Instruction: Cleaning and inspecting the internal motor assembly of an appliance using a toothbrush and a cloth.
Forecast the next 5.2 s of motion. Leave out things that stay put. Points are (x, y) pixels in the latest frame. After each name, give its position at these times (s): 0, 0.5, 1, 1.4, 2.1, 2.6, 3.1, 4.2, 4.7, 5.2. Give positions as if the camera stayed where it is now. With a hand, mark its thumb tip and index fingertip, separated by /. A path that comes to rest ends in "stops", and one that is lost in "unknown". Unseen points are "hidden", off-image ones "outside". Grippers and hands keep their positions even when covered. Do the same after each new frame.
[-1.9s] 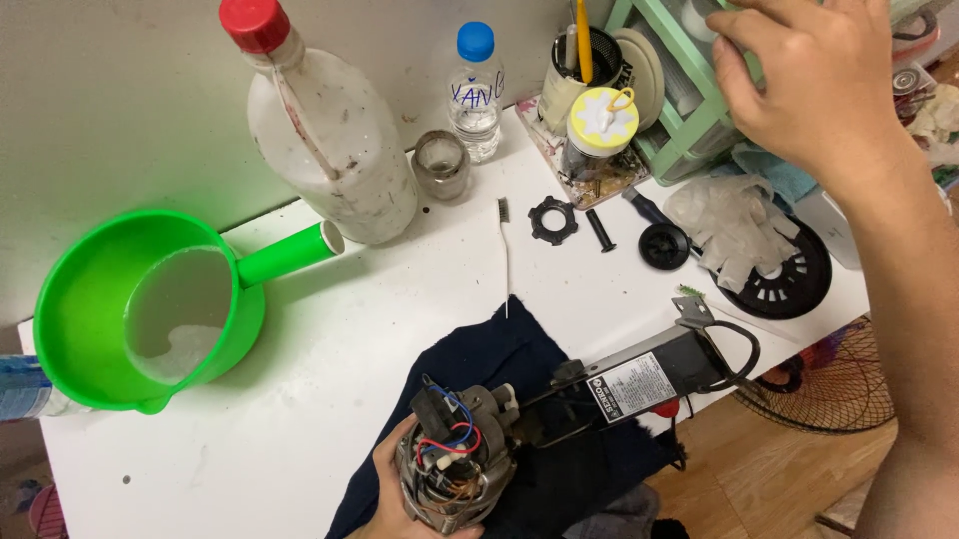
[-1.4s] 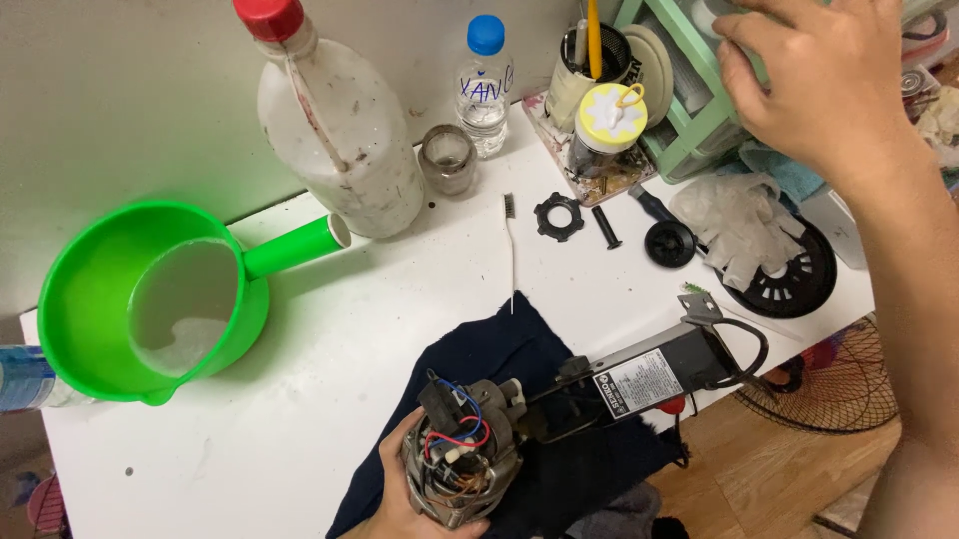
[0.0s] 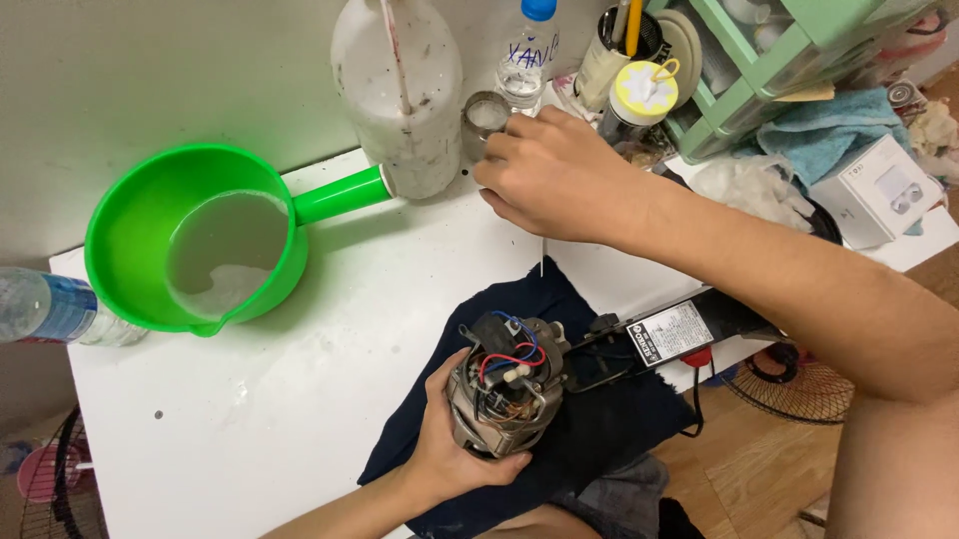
white toothbrush: (542, 252) (542, 252) (542, 252) (549, 204) (385, 205) (260, 177) (255, 165) (285, 155) (279, 162) (272, 172)
fan motor with black mounting bracket: (509, 383) (539, 372) (535, 379) (527, 372) (532, 373) (523, 379) stops
left hand: (524, 457)/(465, 353) (544, 452)/(481, 346) (544, 451)/(480, 348) (546, 446)/(483, 335) (537, 455)/(475, 342) (524, 456)/(471, 344) (522, 460)/(470, 345) (523, 457)/(467, 345) (523, 460)/(478, 340) (520, 459)/(478, 337)
right hand: (490, 186)/(504, 175) (354, 226)/(362, 217) (469, 211)/(492, 212) (544, 248)/(578, 243) (423, 182)/(439, 182) (253, 174)/(249, 174) (257, 171)/(248, 171) (382, 210)/(367, 208) unknown

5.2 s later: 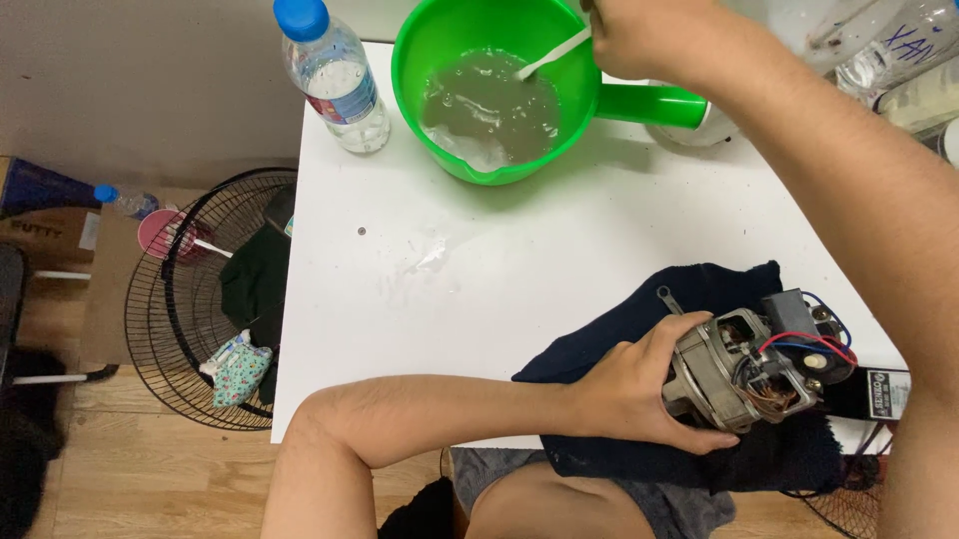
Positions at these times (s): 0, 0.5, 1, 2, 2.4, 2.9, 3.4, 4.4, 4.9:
white toothbrush: (575, 40) (581, 65) (552, 111) (614, 93) (656, 66) (693, 49) (652, 78) (709, 6) (781, 91)
right hand: (617, 23)/(589, 7) (615, 70)/(591, 52) (611, 105)/(581, 122) (687, 99)/(639, 73) (694, 73)/(702, 79) (714, 66)/(713, 63) (647, 109)/(662, 114) (714, 43)/(711, 11) (802, 122)/(773, 108)

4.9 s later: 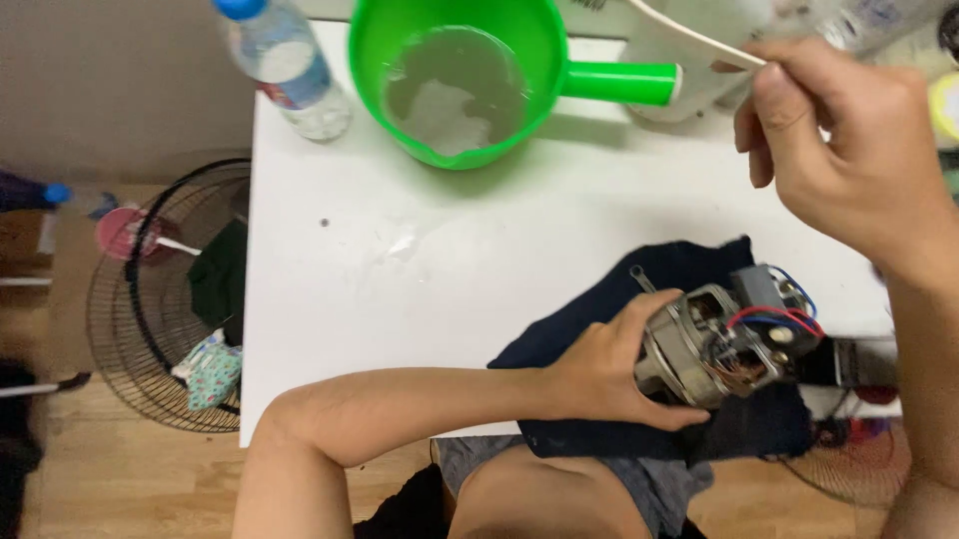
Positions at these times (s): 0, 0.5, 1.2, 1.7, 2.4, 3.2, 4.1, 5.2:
white toothbrush: (737, 54) outside (949, 458) (831, 394) (810, 387) (792, 417) (808, 395) (770, 374)
fan motor with black mounting bracket: (722, 344) (712, 350) (690, 343) (674, 341) (672, 341) (674, 335) (680, 340) (675, 334)
left hand: (685, 421)/(667, 290) (683, 418)/(670, 292) (669, 415)/(660, 293) (659, 413)/(649, 293) (662, 411)/(647, 294) (675, 427)/(646, 292) (677, 426)/(650, 290) (664, 407)/(650, 287)
right hand: (761, 84)/(731, 72) outside outside (836, 429)/(840, 417) (817, 458)/(825, 434) (790, 499)/(791, 474) (820, 436)/(804, 413) (783, 409)/(791, 413)

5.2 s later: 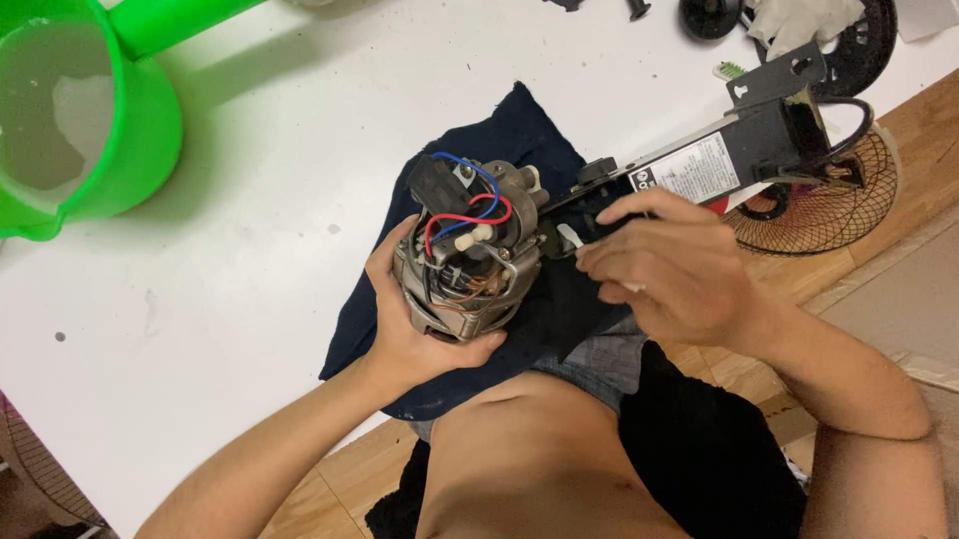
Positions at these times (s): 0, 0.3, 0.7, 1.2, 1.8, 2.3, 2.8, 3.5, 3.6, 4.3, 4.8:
white toothbrush: (578, 244) (607, 277) (616, 282) (600, 260) (598, 243) (585, 241) (599, 219) (612, 209) (696, 160) (629, 233) (609, 247)
right hand: (610, 273)/(608, 279) (624, 331)/(624, 312) (668, 336)/(658, 331) (682, 290)/(664, 288) (630, 211)/(614, 233) (633, 200)/(610, 215) (611, 191)/(607, 204) (655, 172)/(643, 169) (707, 155)/(695, 141) (650, 220)/(658, 236) (616, 245)/(610, 253)

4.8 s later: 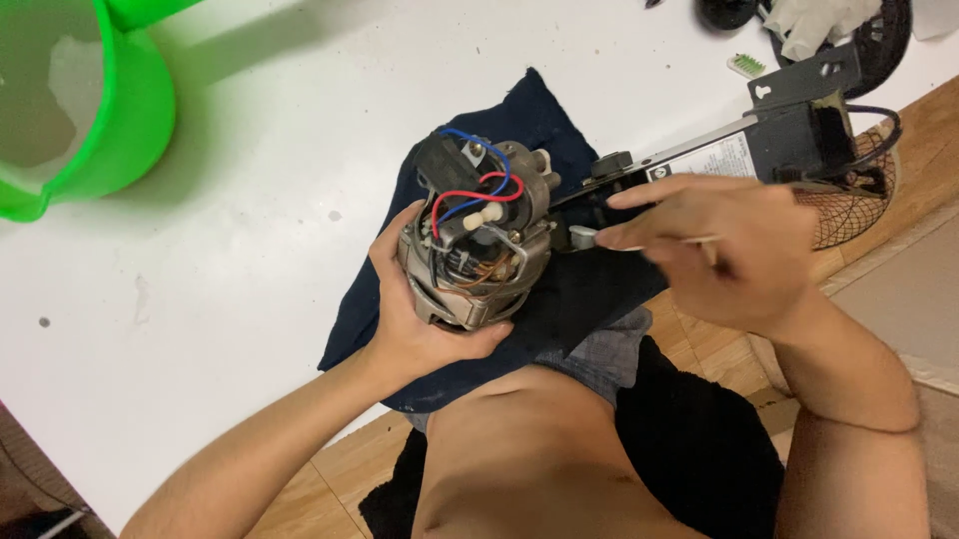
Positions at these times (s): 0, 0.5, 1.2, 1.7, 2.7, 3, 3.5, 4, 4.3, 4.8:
white toothbrush: (622, 238) (596, 253) (616, 275) (618, 262) (648, 236) (596, 241) (619, 254) (611, 296) (669, 289) (684, 309)
left hand: (509, 324)/(416, 210) (515, 324)/(420, 206) (511, 322)/(418, 208) (510, 322)/(417, 207) (509, 322)/(415, 206) (511, 322)/(419, 208) (512, 321)/(419, 206) (512, 321)/(422, 202) (507, 313)/(419, 199) (491, 296)/(405, 210)
right hand: (629, 237)/(623, 245) (611, 310)/(621, 294) (635, 366)/(650, 327) (648, 323)/(667, 321) (721, 251)/(695, 265) (659, 257)/(635, 258) (662, 295)/(631, 281) (605, 399)/(643, 365) (718, 335)/(708, 361) (620, 317)/(640, 280)

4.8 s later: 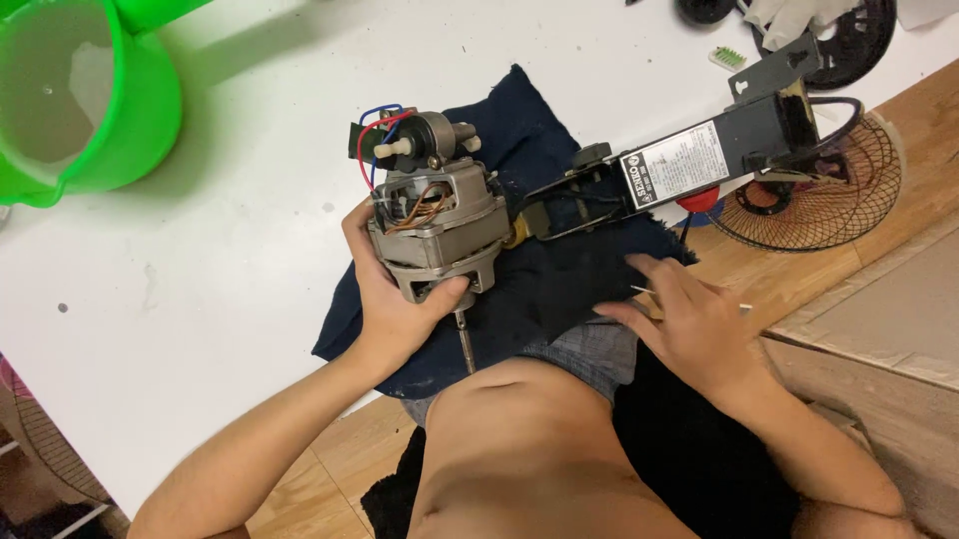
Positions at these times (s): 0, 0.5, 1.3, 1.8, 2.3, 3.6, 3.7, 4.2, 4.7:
white toothbrush: (667, 295) (722, 275) (629, 145) (633, 150) (823, 188) (628, 161) (631, 158) (669, 128) (654, 150)
fan motor with black mounting bracket: (442, 219) (440, 220) (446, 226) (462, 234) (451, 221) (462, 231) stops
dark navy cloth: (524, 269) (516, 264) (505, 282) (518, 280) (518, 268) (523, 282) stops
left hand: (471, 288)/(382, 205) (471, 286)/(383, 204) (471, 296)/(386, 199) (480, 304)/(400, 202) (465, 293)/(390, 193) (477, 310)/(401, 199) (478, 310)/(402, 199) (467, 301)/(396, 201) (470, 304)/(398, 198)
right hand: (604, 306)/(622, 268) (625, 273)/(645, 286) (542, 227)/(566, 239) (562, 232)/(583, 243) (679, 240)/(661, 240) (573, 234)/(574, 231) (577, 228)/(581, 231) (591, 201)/(608, 209) (572, 229)/(587, 228)

